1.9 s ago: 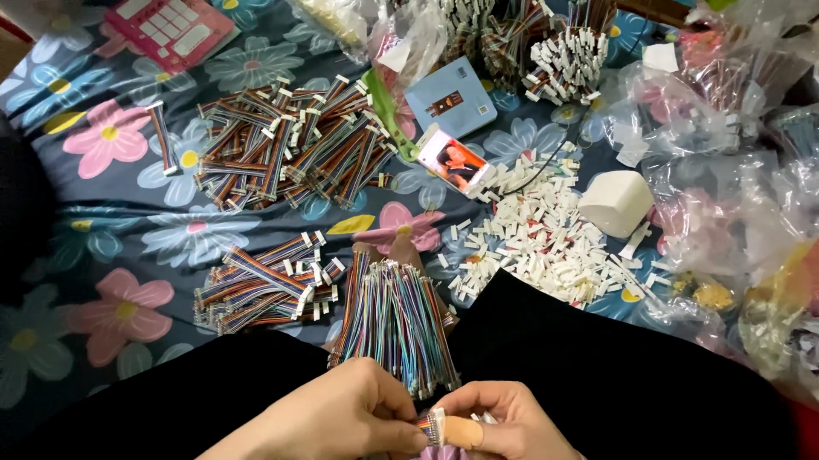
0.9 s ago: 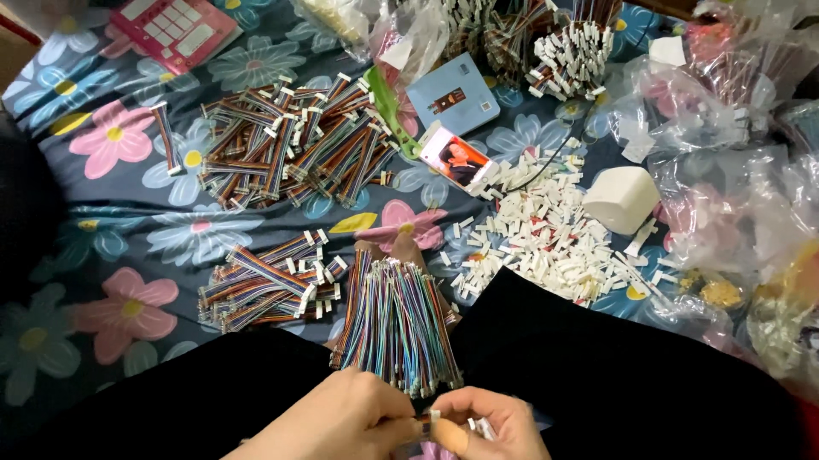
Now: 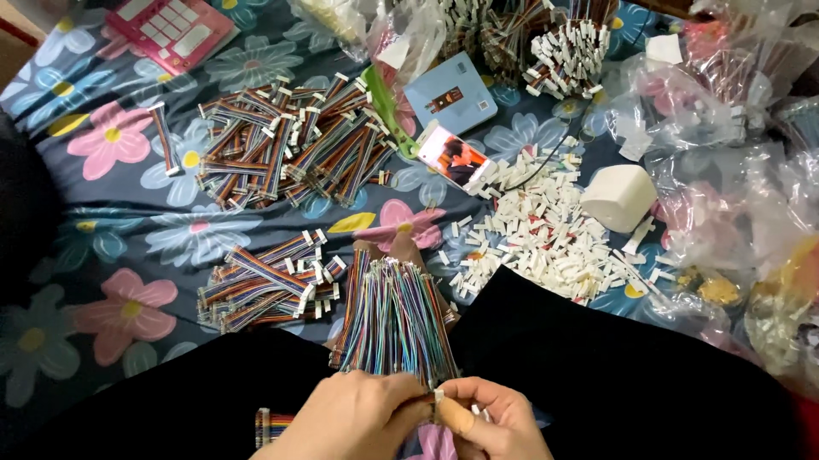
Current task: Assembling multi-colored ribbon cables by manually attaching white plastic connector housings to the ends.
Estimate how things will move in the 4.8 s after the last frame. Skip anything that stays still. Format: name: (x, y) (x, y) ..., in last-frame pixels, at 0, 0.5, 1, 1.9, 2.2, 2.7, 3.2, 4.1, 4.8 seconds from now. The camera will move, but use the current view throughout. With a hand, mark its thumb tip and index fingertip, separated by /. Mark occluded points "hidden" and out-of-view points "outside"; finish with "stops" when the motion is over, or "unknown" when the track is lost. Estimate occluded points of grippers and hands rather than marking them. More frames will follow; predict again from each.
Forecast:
multi-colored ribbon cable: (346, 419) (340, 407) (356, 417) (261, 291) stops
multi-colored ribbon cable: hidden hidden hidden hidden (399, 386) (402, 372) (392, 371) (427, 391) (433, 391)
handful of white connector housings: (480, 411) (479, 411) (478, 411) hidden hidden (462, 434) hidden hidden hidden
left hand: (422, 409)/(414, 410) (431, 414)/(424, 402) (413, 421)/(398, 423) (384, 403)/(366, 413) (405, 425)/(378, 436) (402, 360)/(419, 356) (361, 307)/(388, 305) (437, 407)/(430, 425) (438, 408)/(440, 407)
right hand: (450, 411)/(437, 398) (450, 397)/(435, 393) (449, 412)/(437, 400) (436, 402)/(422, 407) (417, 416)/(419, 432) (431, 437)/(424, 442) (433, 453)/(421, 444) (464, 389)/(439, 388) (468, 386)/(443, 385)

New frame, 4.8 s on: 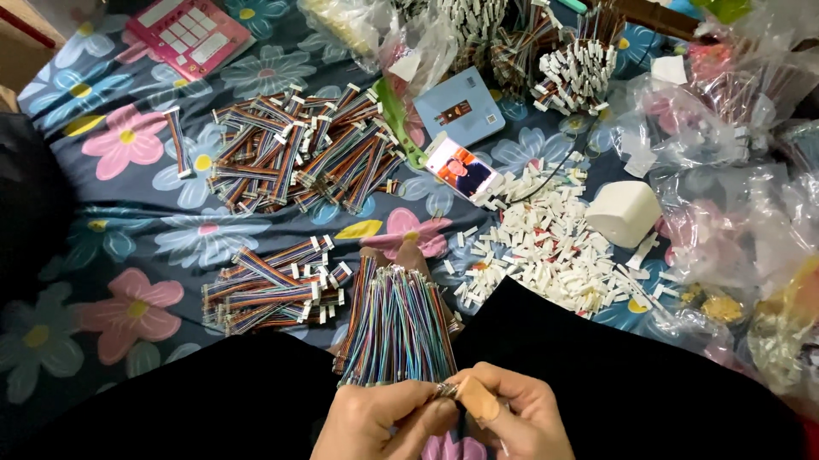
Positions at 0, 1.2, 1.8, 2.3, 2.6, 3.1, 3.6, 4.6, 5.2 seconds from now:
multi-colored ribbon cable: (438, 399) (437, 418) (434, 406) (406, 410) (413, 421) (418, 417) (437, 442) stops
handful of white connector housings: hidden hidden (485, 447) (471, 424) (482, 431) (468, 413) (449, 415) (491, 432) (501, 425)
left hand: (444, 416)/(445, 415) (451, 425)/(454, 449) (443, 413)/(448, 431) (417, 399)/(429, 411) (425, 425)/(424, 441) (424, 417)/(431, 436) (434, 448)/(439, 454) (433, 455)/outside (429, 450)/outside
right hand: (472, 395)/(448, 393) (462, 399)/(440, 402) (470, 392)/(443, 392) (465, 396)/(440, 368) (473, 406)/(444, 385) (475, 392)/(436, 364) (468, 420)/(434, 395) (462, 445)/(441, 431) (473, 443)/(449, 434)

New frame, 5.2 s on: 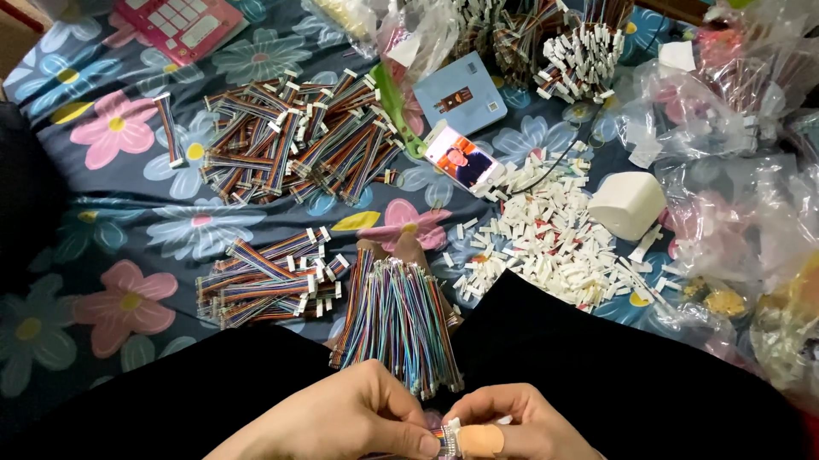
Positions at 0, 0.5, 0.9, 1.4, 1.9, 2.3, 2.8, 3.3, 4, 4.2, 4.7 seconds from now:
left hand: (429, 447)/outside (426, 447)/outside (426, 448)/outside (427, 450)/outside (423, 448)/(417, 457) (427, 450)/outside (430, 451)/outside (433, 450)/(429, 458) (439, 450)/(422, 458) (436, 453)/outside (433, 449)/(422, 453)

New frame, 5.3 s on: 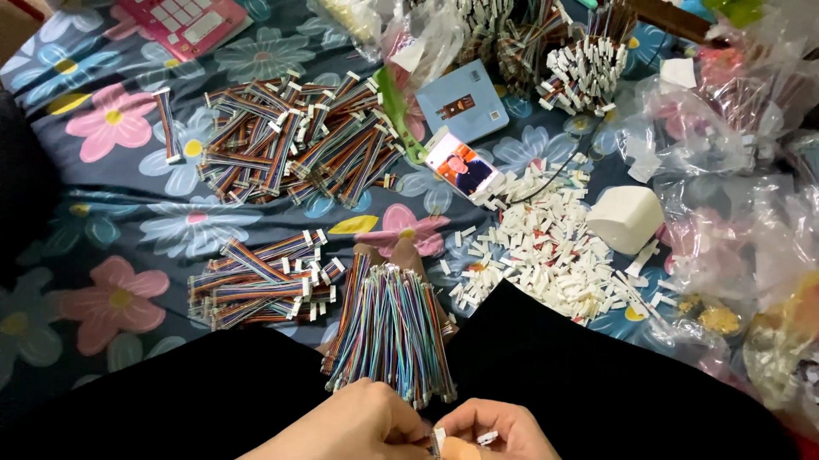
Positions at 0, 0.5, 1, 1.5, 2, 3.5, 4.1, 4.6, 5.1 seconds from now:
multi-colored ribbon cable: (427, 446) (417, 434) (423, 435) (428, 433) (423, 432) (257, 274) stops
multi-colored ribbon cable: hidden hidden hidden hidden hidden (426, 345) (436, 368) (411, 378) (401, 424)
handful of white connector housings: (488, 437) (491, 433) (487, 436) (493, 435) (482, 440) (468, 400) (474, 428) (480, 455) hidden
left hand: (416, 455)/(418, 455) (419, 452)/outside (423, 451)/(393, 456) (423, 447)/outside (414, 444)/(392, 454) (420, 402)/(398, 409) (442, 426)/(463, 408) (414, 363)/(433, 363) (415, 385)/(433, 380)
right hand: (455, 445)/(441, 433) (458, 439)/(443, 428) (452, 443)/(440, 430) (455, 436)/(442, 426) (439, 445)/(435, 437) (443, 396)/(447, 404) (450, 438)/(436, 432) (440, 445)/(438, 449) (470, 418)/(446, 413)

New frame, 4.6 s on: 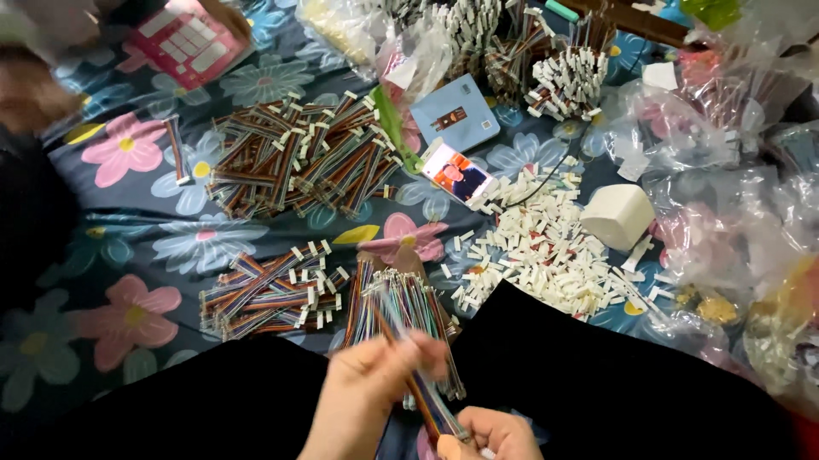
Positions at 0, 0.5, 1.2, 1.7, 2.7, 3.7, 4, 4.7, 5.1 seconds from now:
multi-colored ribbon cable: (416, 377) (406, 415) (451, 405) (463, 398) (430, 435) (427, 449) (420, 446) (399, 450) (386, 454)
handful of white connector housings: (486, 452) hidden hidden hidden (455, 403) hidden hidden (486, 427) (486, 426)
left hand: (416, 359)/(435, 358) (418, 378)/(435, 374) (438, 413)/(441, 422) (439, 406)/(443, 404) (421, 437)/(433, 444) (429, 453)/outside (429, 452)/outside stops
right hand: (447, 444)/(445, 448) (474, 414)/(450, 410) (467, 410)/(449, 391) (478, 379)/(470, 379) (460, 419)/(439, 371) (467, 433)/(442, 428) (467, 426)/(442, 420) stops

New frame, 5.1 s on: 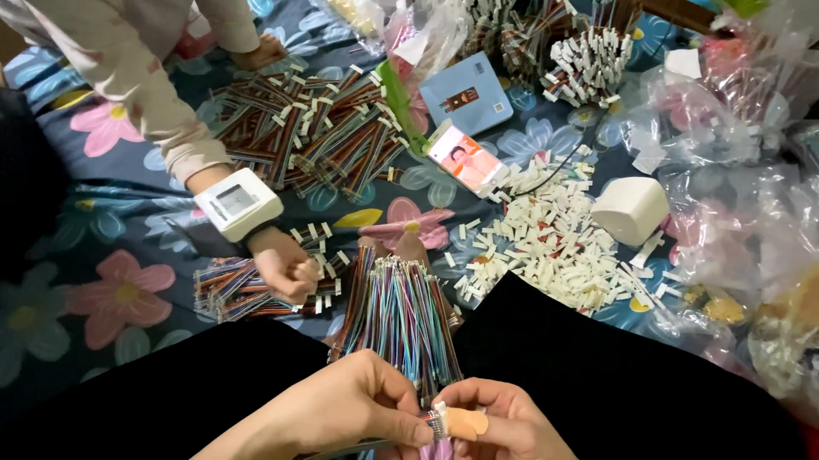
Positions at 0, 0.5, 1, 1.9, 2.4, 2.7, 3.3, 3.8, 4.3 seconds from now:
multi-colored ribbon cable: (384, 438) (383, 439) (376, 441) (377, 443) (377, 444) (377, 445) (383, 435) (345, 421) (362, 449)
left hand: (426, 438)/(413, 448) (425, 440)/(413, 450) (428, 439)/(415, 448) (426, 440)/(415, 452) (428, 439)/(415, 450) (428, 441)/(414, 452) (424, 441)/(414, 451) (422, 436)/(411, 444) (409, 424)/(400, 444)
right hand: (464, 418)/(439, 404) (465, 415)/(440, 402) (469, 413)/(444, 399) (470, 424)/(444, 407) (466, 425)/(443, 407) (466, 427)/(442, 411) (450, 424)/(435, 414) (448, 429)/(438, 417) (459, 437)/(443, 427)

